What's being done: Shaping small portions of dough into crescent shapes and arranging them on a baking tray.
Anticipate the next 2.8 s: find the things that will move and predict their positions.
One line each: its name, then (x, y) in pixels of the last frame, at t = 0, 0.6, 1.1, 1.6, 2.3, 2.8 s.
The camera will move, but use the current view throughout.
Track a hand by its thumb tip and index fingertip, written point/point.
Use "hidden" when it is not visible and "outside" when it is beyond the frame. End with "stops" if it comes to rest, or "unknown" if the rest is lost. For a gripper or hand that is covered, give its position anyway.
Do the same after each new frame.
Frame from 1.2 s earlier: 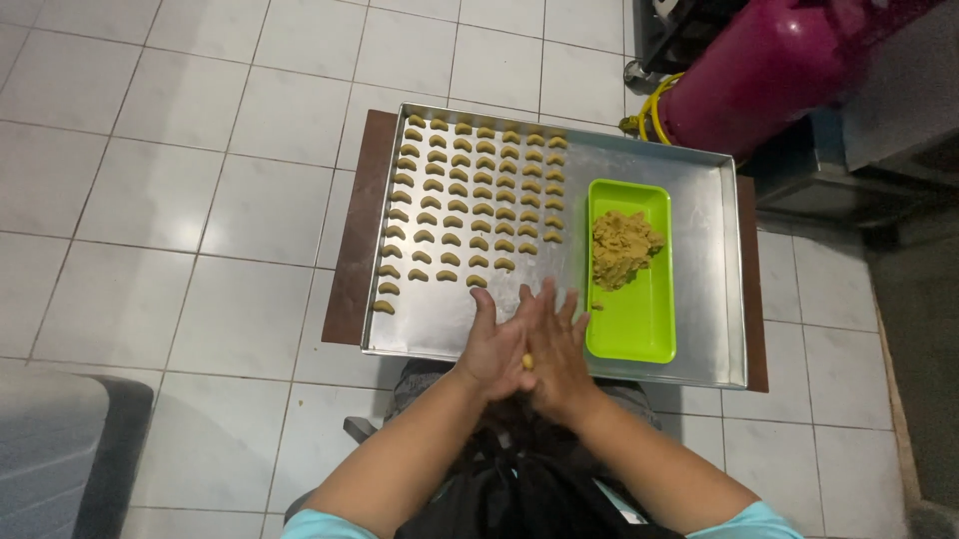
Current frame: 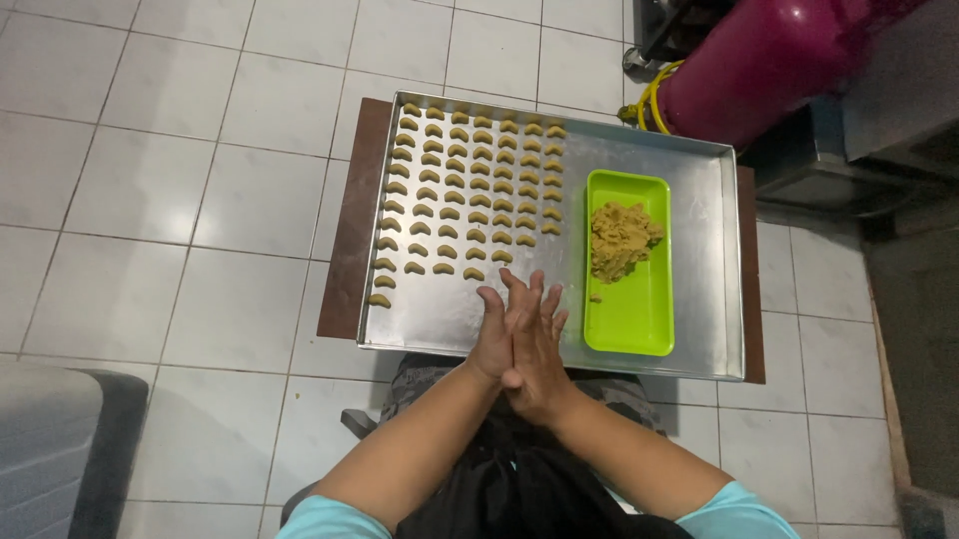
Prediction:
small piece of yellow dough: hidden hidden (534, 330) (506, 330) (453, 346) (444, 301)
left hand: (476, 293)/(534, 264) (477, 293)/(522, 268) (475, 300)/(527, 272) (443, 286)/(524, 272) (420, 293)/(448, 281) (380, 297)/(394, 289)
right hand: (504, 386)/(532, 282) (543, 297)/(577, 247) (555, 287)/(582, 244) (563, 296)/(549, 249) (449, 348)/(444, 335) (446, 303)/(446, 298)

